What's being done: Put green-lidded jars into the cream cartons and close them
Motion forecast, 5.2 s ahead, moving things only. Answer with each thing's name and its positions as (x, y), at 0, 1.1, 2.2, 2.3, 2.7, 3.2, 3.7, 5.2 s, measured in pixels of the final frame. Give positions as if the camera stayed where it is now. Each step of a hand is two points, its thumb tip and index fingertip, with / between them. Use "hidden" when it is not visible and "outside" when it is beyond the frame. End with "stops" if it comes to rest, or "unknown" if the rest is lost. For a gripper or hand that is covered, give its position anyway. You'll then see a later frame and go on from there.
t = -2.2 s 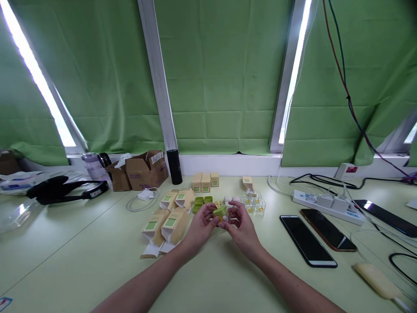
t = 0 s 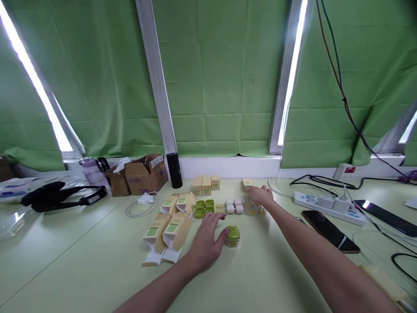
cream carton with green label: (248, 185) (215, 198) (229, 216) (228, 216) (223, 218) (219, 204) (226, 212) (230, 213)
left hand: (227, 230)/(228, 220) (217, 209)/(216, 201) (218, 224)/(226, 225) (217, 225)/(225, 227) (223, 223)/(216, 207) (213, 205)/(206, 197) (218, 209)/(212, 206) (224, 219)/(225, 208)
right hand: (249, 195)/(251, 190) (233, 225)/(228, 201) (245, 224)/(242, 208) (245, 225)/(241, 208) (244, 225)/(240, 208) (243, 229)/(239, 211) (242, 227)/(232, 212) (237, 225)/(235, 208)

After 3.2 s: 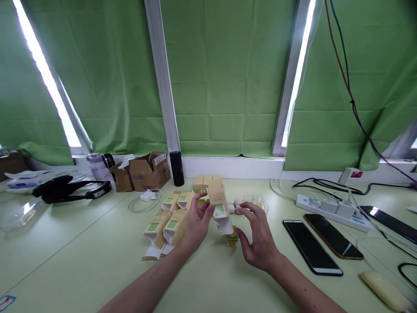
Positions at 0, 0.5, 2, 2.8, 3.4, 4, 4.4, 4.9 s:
cream carton with green label: (218, 202) (224, 209) (227, 210) (229, 210) (231, 208) (228, 207) stops
left hand: (213, 203)/(207, 195) (218, 207)/(211, 205) (223, 218)/(224, 206) (226, 220)/(226, 207) (237, 240)/(227, 200) (227, 223)/(223, 203) (225, 220)/(220, 204) (224, 220)/(220, 205)
right hand: (242, 229)/(238, 210) (241, 227)/(231, 211) (236, 224)/(235, 207) (236, 221)/(235, 208) (239, 217)/(239, 204) (238, 221)/(235, 207) (237, 224)/(233, 208) (234, 226)/(233, 208)

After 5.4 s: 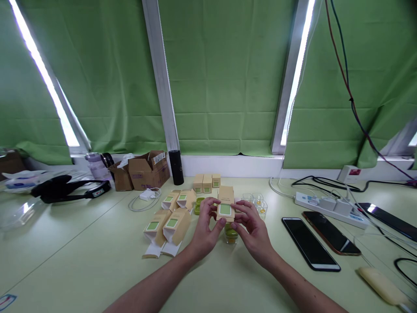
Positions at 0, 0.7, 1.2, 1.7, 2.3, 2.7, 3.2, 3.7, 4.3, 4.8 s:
green-lidded clear jar: (231, 235) (231, 235) (231, 235) (231, 235) (231, 235) (231, 235) (232, 230) (241, 221) (241, 221) (242, 204)
cream carton with green label: (225, 205) (225, 204) (225, 204) (223, 203) (222, 202) (219, 201) (218, 207) (226, 223) (225, 224) (228, 231)
left hand: (225, 217)/(220, 203) (225, 216)/(219, 204) (224, 215)/(219, 206) (222, 215)/(219, 203) (221, 213)/(215, 198) (222, 210)/(215, 202) (216, 213)/(210, 201) (221, 230)/(220, 208) (219, 213)/(221, 209) (222, 219)/(224, 206)
right hand: (233, 222)/(232, 207) (235, 220)/(231, 207) (235, 220)/(231, 208) (234, 220)/(230, 206) (233, 232)/(230, 207) (232, 236)/(224, 215) (238, 236)/(232, 222) (244, 227)/(241, 215) (246, 226)/(242, 214) (246, 209)/(248, 198)

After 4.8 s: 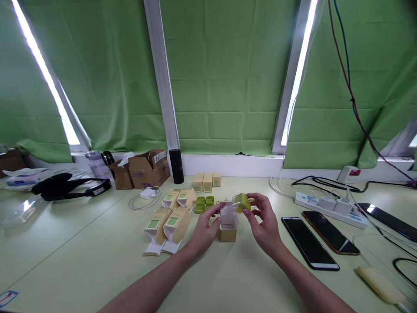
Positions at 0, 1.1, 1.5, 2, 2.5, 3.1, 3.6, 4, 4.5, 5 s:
green-lidded clear jar: (242, 203) (231, 220) (229, 224) stops
left hand: (222, 218)/(224, 205) (216, 223)/(224, 204) (215, 223)/(224, 205) (216, 224)/(225, 205) (216, 224)/(224, 205) (216, 222)/(224, 205) (217, 221)/(224, 205) (221, 220)/(224, 205) (227, 221)/(226, 206) (227, 222)/(226, 205)
right hand: (246, 208)/(248, 197) (237, 228)/(232, 216) (236, 223)/(231, 224) (235, 220)/(231, 224) (234, 221)/(228, 227) (242, 212)/(235, 214) (242, 208)/(240, 208) (240, 213)/(240, 209) (241, 217)/(240, 209) (242, 219)/(241, 208)

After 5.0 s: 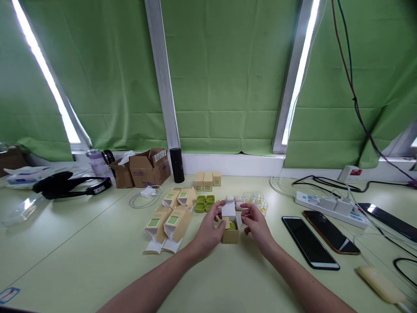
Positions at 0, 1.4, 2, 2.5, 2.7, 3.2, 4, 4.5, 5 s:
left hand: (227, 221)/(226, 204) (226, 222)/(225, 212) (226, 222)/(227, 220) (225, 221)/(227, 220) (221, 219)/(225, 218) (223, 227)/(226, 229) (224, 231)/(225, 233) (223, 223)/(226, 225) (219, 216)/(221, 223)
right hand: (243, 219)/(241, 208) (233, 219)/(236, 211) (236, 221)/(236, 211) (239, 224)/(236, 224) (239, 223)/(238, 225) (240, 226)/(238, 229) (239, 231)/(240, 235) (241, 234)/(238, 231) (245, 228)/(237, 218)

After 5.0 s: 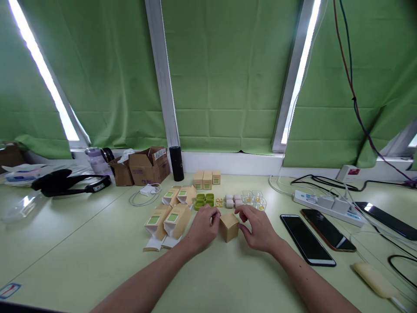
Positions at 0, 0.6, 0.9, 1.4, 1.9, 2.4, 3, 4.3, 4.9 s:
cream carton with green label: (229, 227) (229, 225) (229, 224) (228, 224) (229, 223) (232, 224) (220, 181) (216, 177) (216, 177)
left hand: (218, 214)/(220, 221) (218, 213)/(223, 210) (218, 212)/(222, 215) (218, 215)/(219, 223) (225, 222)/(228, 208) (230, 232)/(241, 215) (219, 184)/(226, 172) (223, 198)/(224, 187) (223, 195)/(223, 186)
right hand: (243, 226)/(236, 216) (240, 231)/(236, 221) (243, 227)/(238, 217) (243, 219)/(242, 215) (242, 223)/(242, 223) stops

